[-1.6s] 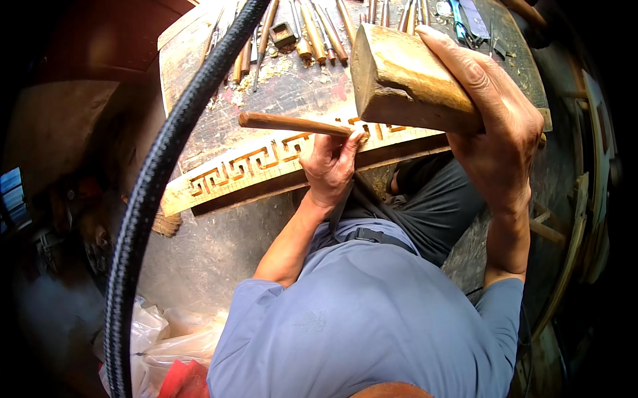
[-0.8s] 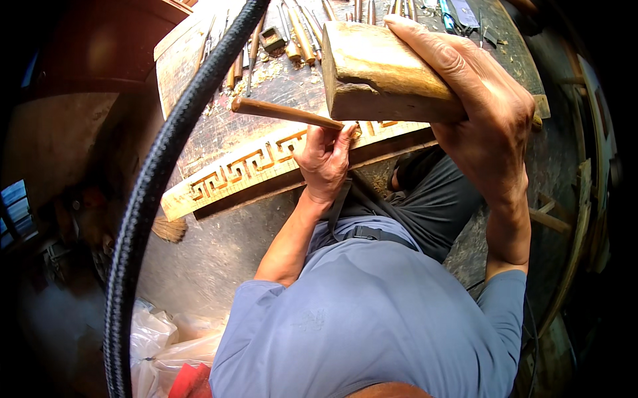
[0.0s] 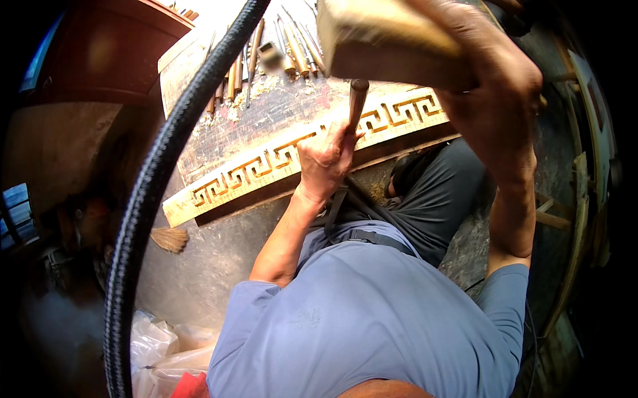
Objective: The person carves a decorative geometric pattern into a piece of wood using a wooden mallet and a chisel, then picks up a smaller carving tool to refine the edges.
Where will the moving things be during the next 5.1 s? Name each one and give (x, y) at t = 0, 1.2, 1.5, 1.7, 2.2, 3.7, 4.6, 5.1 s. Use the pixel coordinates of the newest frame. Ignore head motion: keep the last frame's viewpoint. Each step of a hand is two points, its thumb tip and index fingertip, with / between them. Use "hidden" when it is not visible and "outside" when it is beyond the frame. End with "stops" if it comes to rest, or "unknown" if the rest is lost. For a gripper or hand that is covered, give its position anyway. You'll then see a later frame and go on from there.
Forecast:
wooden mallet: (409, 45) (422, 62) (394, 74) (351, 106) (385, 96) (356, 107) (361, 104) (363, 103)
long wooden-handled chisel: (356, 107) (290, 143) (292, 158) (272, 170) hidden (236, 117) (229, 104) (228, 104)
left hand: (358, 132)/(352, 124) (341, 141)/(341, 137) (345, 145)/(342, 137) (335, 148)/(332, 145) (342, 159)/(339, 146) (334, 139)/(331, 133) stops
right hand: (435, 41)/outside (424, 97)/(431, 28) (405, 94)/(396, 27) (374, 114)/(334, 51) (327, 144)/(280, 113) (370, 109)/(322, 53) (367, 100)/(321, 54) (375, 86)/(331, 45)

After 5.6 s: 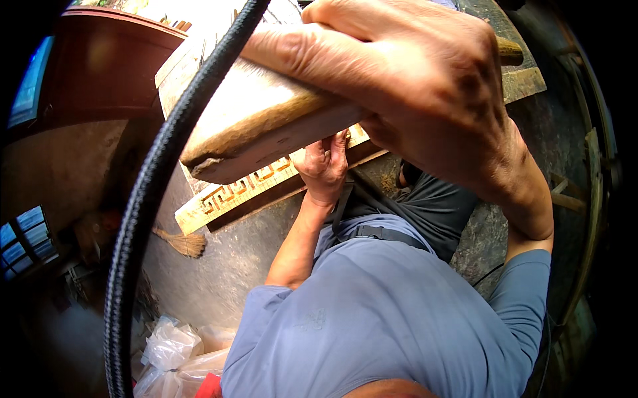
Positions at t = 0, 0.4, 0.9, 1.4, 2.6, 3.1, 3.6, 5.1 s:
wooden mallet: (304, 99) (323, 78) (394, 52) (402, 74) (369, 93) (342, 39) (368, 52) (382, 98)
long wooden-handled chisel: (279, 114) (331, 121) (266, 140) (289, 134) (294, 140) (311, 99) (319, 96) (274, 184)
left hand: (341, 130)/(332, 121) (344, 128)/(337, 127) (315, 128)/(312, 125) (346, 127)/(338, 118) (343, 130)/(335, 122) (338, 125)/(331, 122) (339, 125)/(330, 122) (320, 151)/(317, 145)
right hand: (334, 54)/(278, 25) (333, 50)/(277, 19) (417, 41)/outside (425, 78)/(394, 8) (400, 79)/(373, 26) (385, 42)/(336, 1) (392, 49)/outside (409, 109)/(391, 17)

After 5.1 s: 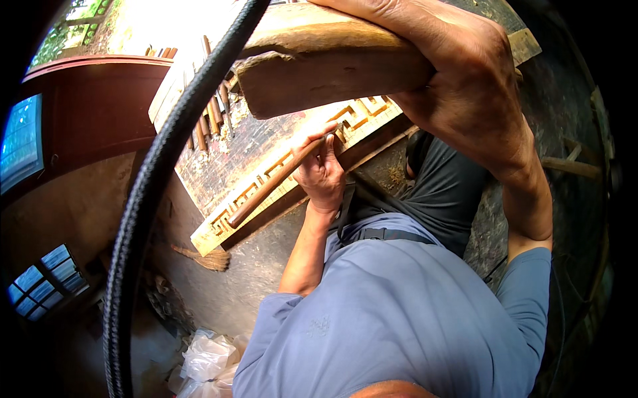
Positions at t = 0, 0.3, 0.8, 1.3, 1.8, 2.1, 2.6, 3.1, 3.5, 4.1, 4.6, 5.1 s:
wooden mallet: (339, 60) (330, 62) (288, 110) (255, 104) (260, 62) (308, 70) (298, 71) (276, 84) (244, 90) (244, 96) (244, 40) (294, 38)
long wooden-handled chisel: (283, 175) (284, 176) (302, 138) (288, 125) (277, 127) (261, 143) (261, 148) (264, 148) (273, 140) (302, 114) (297, 89) (253, 120)
left hand: (327, 136)/(320, 130) (328, 140)/(321, 133) (323, 136)/(318, 125) (318, 133)/(313, 120) (323, 122)/(317, 115) (314, 129)/(299, 122) (321, 125)/(302, 119) (324, 125)/(308, 121) (324, 124)/(317, 116) (330, 116)/(322, 109) (334, 109)/(324, 100) (316, 115)/(299, 112)
right hand: (383, 66)/outside (402, 85)/(330, 9) (344, 81)/(272, 44) (304, 67)/(239, 34) (314, 46)/(251, 12) (366, 72)/outside (362, 73)/(279, 3) (321, 59)/(232, 7) (333, 57)/(244, 10) (309, 36)/(211, 3) (292, 15)/outside (352, 31)/outside

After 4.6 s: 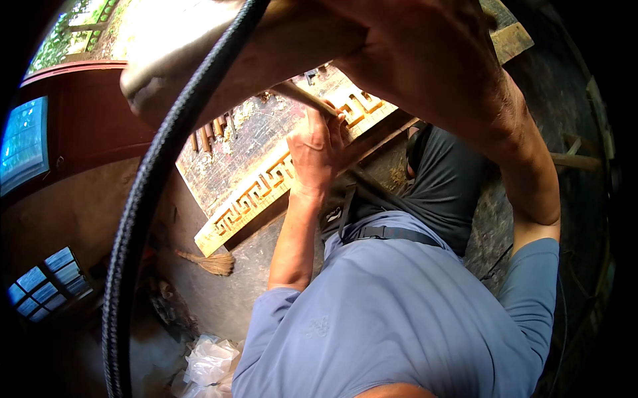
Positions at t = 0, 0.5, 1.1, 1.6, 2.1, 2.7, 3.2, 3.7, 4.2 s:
wooden mallet: (264, 45) (309, 45) (308, 61) (317, 46) (314, 44) (304, 44) (295, 24) outside (295, 31)
long wooden-handled chisel: (302, 96) (259, 125) (306, 118) (300, 118) (297, 105) (307, 101) (300, 88) (293, 81) (306, 91)
left hand: (338, 115)/(329, 106) (320, 121)/(304, 117) (332, 120)/(323, 112) (342, 126)/(330, 119) (337, 110)/(324, 100) (338, 111)/(326, 105) (334, 107)/(327, 103) (337, 107)/(329, 105) (344, 110)/(336, 106)
right hand: (308, 24)/outside (360, 39)/outside (344, 29)/(280, 1) (342, 21)/outside (358, 28)/outside (363, 36)/outside (342, 7)/outside outside outside

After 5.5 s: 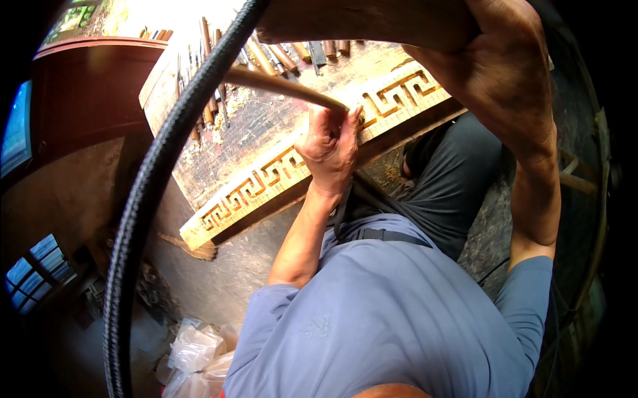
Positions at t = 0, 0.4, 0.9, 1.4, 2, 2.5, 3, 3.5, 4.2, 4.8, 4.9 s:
wooden mallet: (364, 20) (380, 20) (373, 21) (371, 10) (389, 25) (417, 56) (428, 29) (403, 46) (369, 13) (404, 5) (422, 1)
long wooden-handled chisel: (287, 89) (294, 82) (290, 90) (329, 70) (350, 108) (304, 104) (257, 104) (262, 71) (328, 92) (273, 113) (274, 111)
left hand: (355, 108)/(341, 107) (355, 106)/(345, 106) (352, 108)/(341, 104) (362, 107)/(354, 107) (361, 115)/(357, 120) (361, 115)/(358, 113) (334, 100)/(323, 91) (345, 106)/(342, 99) (352, 112)/(350, 104) (343, 106)/(332, 102) (346, 107)/(331, 102)
right hand: (393, 15)/outside (419, 19)/outside (415, 26)/outside (435, 15)/outside unknown

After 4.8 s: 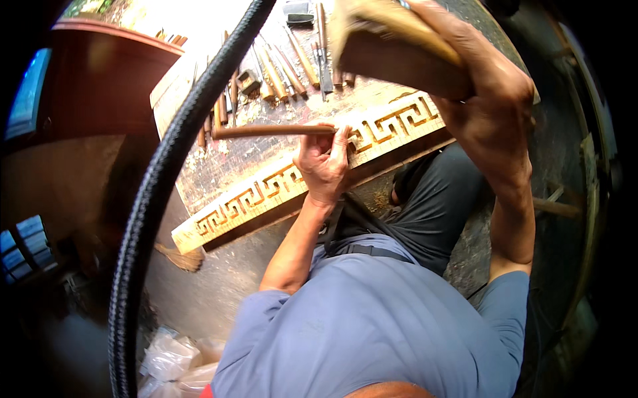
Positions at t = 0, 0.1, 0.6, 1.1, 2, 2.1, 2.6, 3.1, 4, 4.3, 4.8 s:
wooden mallet: (409, 48) (423, 45) (416, 49) (405, 51) (402, 73) (405, 64) (406, 65) (408, 81) (395, 70) (413, 36) (437, 56)
long wooden-handled chisel: (281, 130) (283, 129) (303, 123) (309, 127) (358, 127) (351, 127) (294, 128) (295, 127) (343, 117) (364, 106) (386, 102)
left hand: (344, 131)/(335, 126) (347, 132)/(335, 126) (356, 132)/(345, 129) (359, 134)/(349, 132) (362, 133)/(359, 123) (363, 139)/(359, 132) (347, 136)/(335, 125) (348, 135)/(341, 127) (357, 133)/(353, 129) (366, 130)/(360, 130) (366, 132)/(366, 120)
right hand: (440, 65)/(421, 8) (426, 67)/(429, 11) (416, 86)/(421, 22) (419, 91)/(406, 19) (430, 71)/(385, 17) (431, 75)/(405, 8) (422, 81)/(420, 14) (425, 96)/(428, 31) (418, 77)/outside (442, 59)/outside (455, 68)/(454, 6)

